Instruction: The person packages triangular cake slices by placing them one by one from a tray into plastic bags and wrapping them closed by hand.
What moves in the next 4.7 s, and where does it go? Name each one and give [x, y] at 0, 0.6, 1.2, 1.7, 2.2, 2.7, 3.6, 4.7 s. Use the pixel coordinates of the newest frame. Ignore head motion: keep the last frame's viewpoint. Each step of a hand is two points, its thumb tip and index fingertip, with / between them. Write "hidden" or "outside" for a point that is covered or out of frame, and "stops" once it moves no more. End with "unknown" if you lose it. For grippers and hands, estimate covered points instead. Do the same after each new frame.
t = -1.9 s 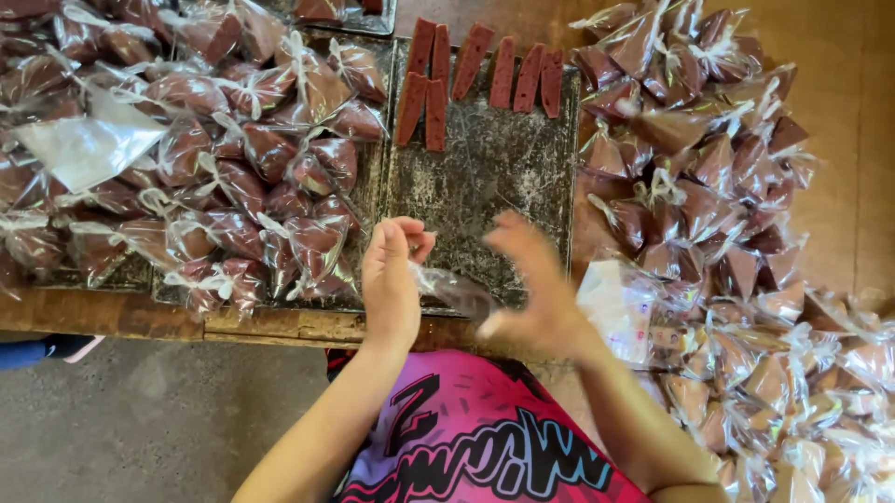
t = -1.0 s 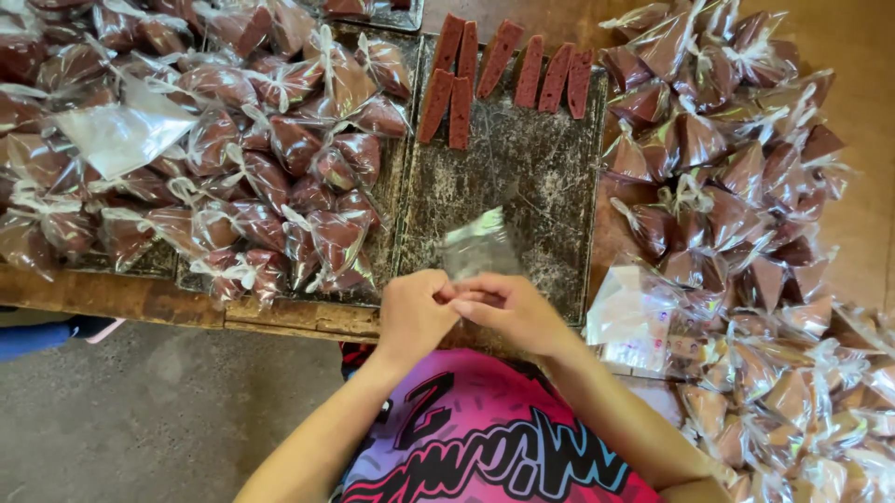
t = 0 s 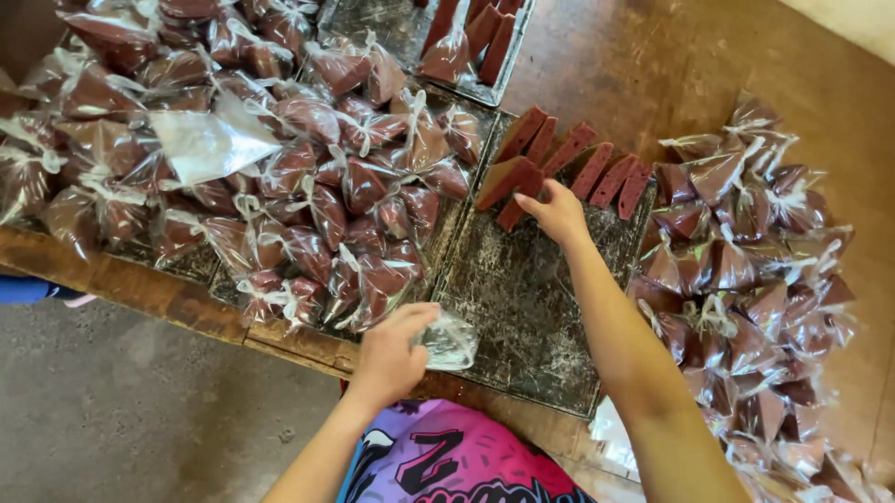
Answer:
clear plastic bag: [447, 340] [497, 351] [511, 392] [480, 413] [497, 399] [481, 373] [767, 243] [767, 243]
triangular cake slice: [517, 203] [503, 363] [519, 418] [484, 436] [498, 416] hidden hidden hidden
bunch of empty clear plastic bags: [613, 426] [613, 426] [613, 426] [613, 426] [613, 426] [613, 426] [613, 426] [675, 390]
left hand: [415, 341]/[435, 308] [476, 360]/[507, 324] [480, 390]/[488, 346] [476, 385]/[474, 391] [490, 378]/[491, 374] [477, 361]/[482, 350] [529, 383]/[536, 346] [545, 430]/[567, 394]
right hand: [512, 193]/[527, 180] [507, 376]/[499, 332] [517, 368]/[536, 369] [509, 370]/[500, 367] [523, 406]/[520, 401] [487, 336]/[477, 341] [757, 358]/[769, 338] [664, 395]/[662, 394]

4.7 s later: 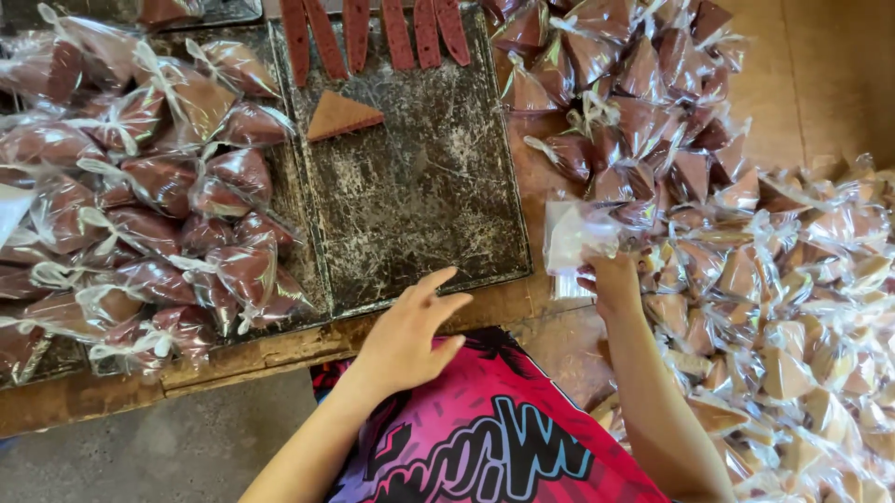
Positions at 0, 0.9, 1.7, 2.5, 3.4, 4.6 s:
bunch of empty clear plastic bags: [576, 238] [443, 236] [412, 245] [419, 265] [425, 237] [389, 278]
left hand: [458, 341]/[465, 298] [434, 295]/[423, 276] [395, 299]/[397, 278] [394, 298]/[387, 300] [416, 288]/[415, 276] [364, 294]/[360, 265]
right hand: [584, 244]/[585, 243] [446, 267]/[440, 257] [428, 283]/[416, 269] [425, 283]/[414, 275] [429, 278]/[431, 247] [398, 278]/[403, 281]

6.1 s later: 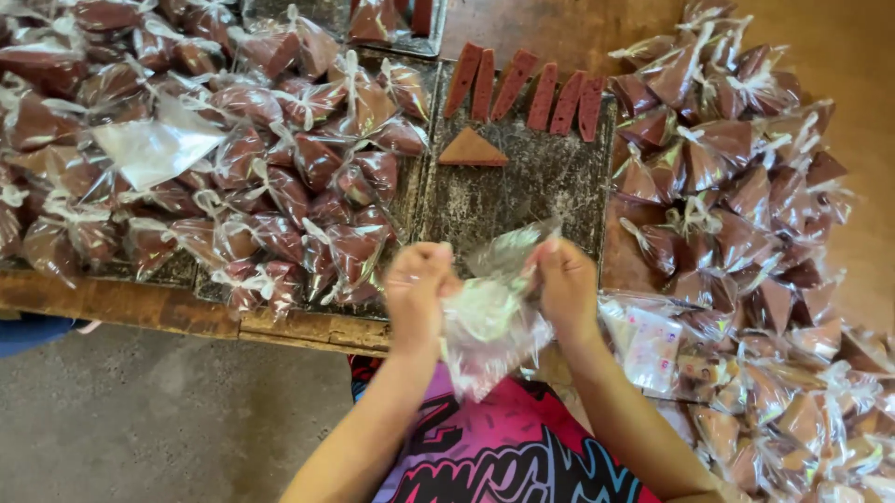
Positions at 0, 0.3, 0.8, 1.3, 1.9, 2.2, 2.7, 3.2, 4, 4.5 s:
triangular cake slice: [471, 149] [471, 149] [471, 149] [471, 149] [471, 149] [475, 149] [478, 279] [501, 347] [508, 361] [475, 349]
bunch of empty clear plastic bags: [484, 333] [402, 330] [394, 309] [360, 305] [300, 316] [390, 339] [398, 315] [405, 363] [462, 366] [367, 323]
clear plastic bag: [515, 254] [512, 321] [484, 284] [484, 262] [390, 273] [453, 283] [481, 281] [493, 331] [505, 357] [473, 345]
left hand: [443, 253]/[437, 267] [477, 281]/[464, 265] [495, 299]/[476, 297] [455, 296]/[469, 270] [365, 281]/[379, 251] [435, 295]/[452, 259] [476, 298]/[488, 246] [454, 344]/[474, 292] [484, 314]/[489, 328] [453, 320]/[454, 267]
right hand: [550, 244]/[532, 267] [532, 286]/[530, 281] [495, 293]/[488, 289] [504, 265]/[509, 220] [484, 208]/[505, 184] [491, 146]/[497, 145] [491, 305]/[488, 262] [508, 324]/[520, 329] [530, 317]/[520, 324] [459, 299]/[459, 301]

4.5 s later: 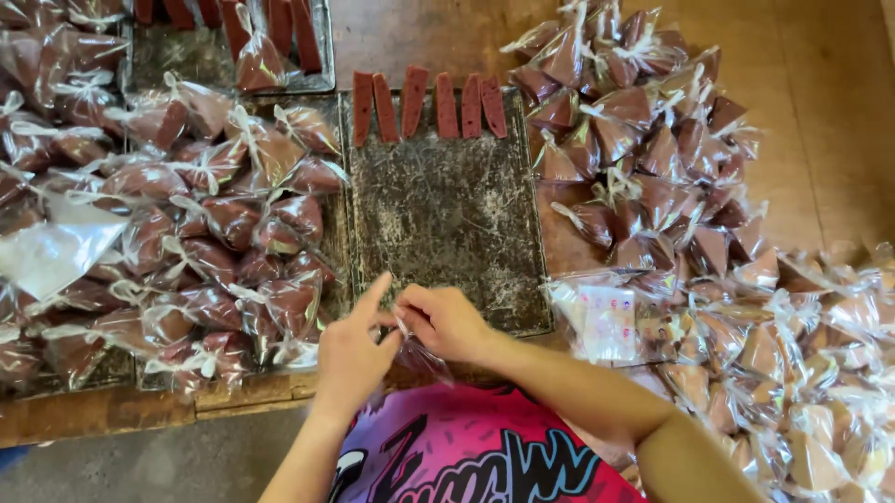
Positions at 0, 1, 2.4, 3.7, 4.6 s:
triangular cake slice: [421, 356] [632, 162] hidden hidden hidden
bunch of empty clear plastic bags: [308, 356] [439, 341] [327, 337] [297, 333] [286, 348]
clear plastic bag: [420, 352] [629, 165] hidden hidden hidden
clear plastic bag: hidden hidden [427, 275] [392, 296] [419, 294]
triangular cake slice: [494, 106] [494, 106] [494, 106] [514, 123] [417, 291]
left hand: [398, 331]/[386, 279] [455, 307]/[421, 316] [415, 299]/[398, 312] [365, 309]/[374, 273] [403, 315]/[395, 284]
right hand: [397, 310]/[399, 311] [536, 248]/[540, 222] [452, 273]/[449, 277] [504, 116]/[519, 100] [441, 337]/[451, 313]

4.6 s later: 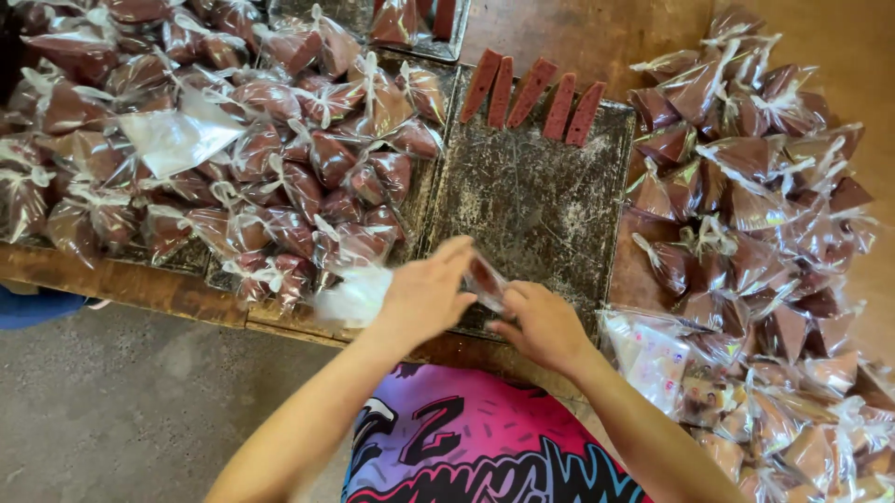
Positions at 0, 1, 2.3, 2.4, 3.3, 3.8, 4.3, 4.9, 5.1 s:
bunch of empty clear plastic bags: [352, 298] [440, 353] [403, 297] [399, 296] [430, 312] [382, 303] [357, 277] [314, 285] [357, 279]
clear plastic bag: [484, 281] [527, 338] [487, 354] [488, 359] [740, 139] stops
triangular cake slice: [484, 277] [519, 333] [487, 363] [486, 368] [743, 141] stops
clear plastic bag: hidden hidden hidden hidden [523, 282] [537, 310] [495, 248] [425, 246] [468, 275]
left hand: [467, 297]/[467, 265] [472, 303]/[481, 311] [499, 325]/[498, 317] [500, 325]/[500, 319] [416, 242]/[400, 255] [490, 310]/[490, 304] [459, 253]/[449, 257] [399, 262]/[408, 227] [441, 281]/[457, 253]
right hand: [495, 327]/[509, 307] [525, 310]/[511, 312] [504, 314]/[487, 317] [496, 311]/[485, 316] [566, 260]/[556, 259] [538, 264]/[538, 238] [519, 275]/[518, 262] [575, 66]/[612, 31] [597, 107]/[619, 94]

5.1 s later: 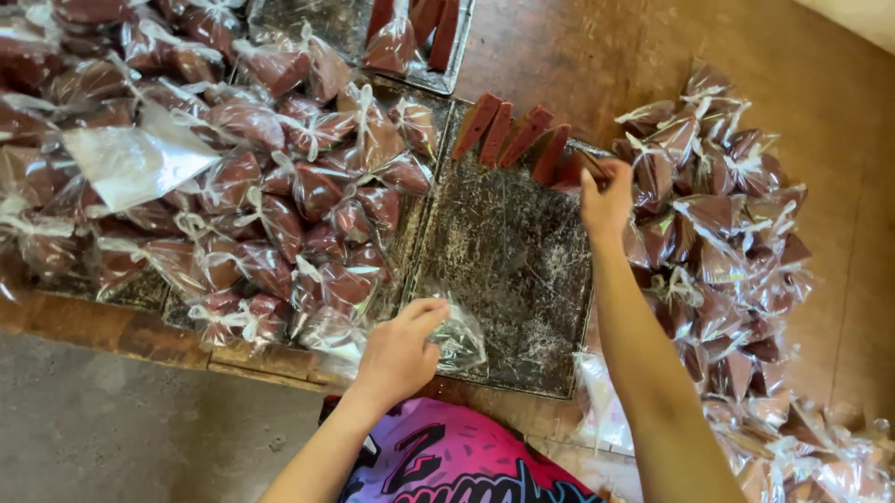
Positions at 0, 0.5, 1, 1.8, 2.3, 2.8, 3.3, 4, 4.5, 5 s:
bunch of empty clear plastic bags: [336, 340] [376, 344] [353, 358] [325, 347] [353, 364] [431, 428] [435, 437] [376, 388] [395, 372] [464, 400]
clear plastic bag: [454, 335] [492, 328] [463, 356] [468, 375] [473, 391] [522, 395] [467, 416] [464, 366] [510, 403] hidden
triangular cake slice: [585, 170] [497, 343] [468, 376] [471, 390] [476, 408] [529, 406] [472, 443] [497, 427] [512, 417] hidden
left hand: [426, 341]/[443, 311] [465, 347]/[486, 304] [450, 371]/[471, 322] [456, 373]/[451, 365] [445, 417]/[454, 382] [470, 374]/[473, 371] [471, 379]/[470, 381] [469, 373]/[465, 360] [514, 392]/[511, 384] [486, 372]/[480, 347]
right hand: [582, 162]/[603, 151] [504, 367]/[510, 342] [463, 398]/[454, 362] [484, 388]/[494, 386] [503, 394]/[501, 386] [529, 396]/[510, 394] [515, 398]/[506, 392] [464, 358]/[470, 358] [496, 351]/[486, 358] [470, 375]/[479, 374]

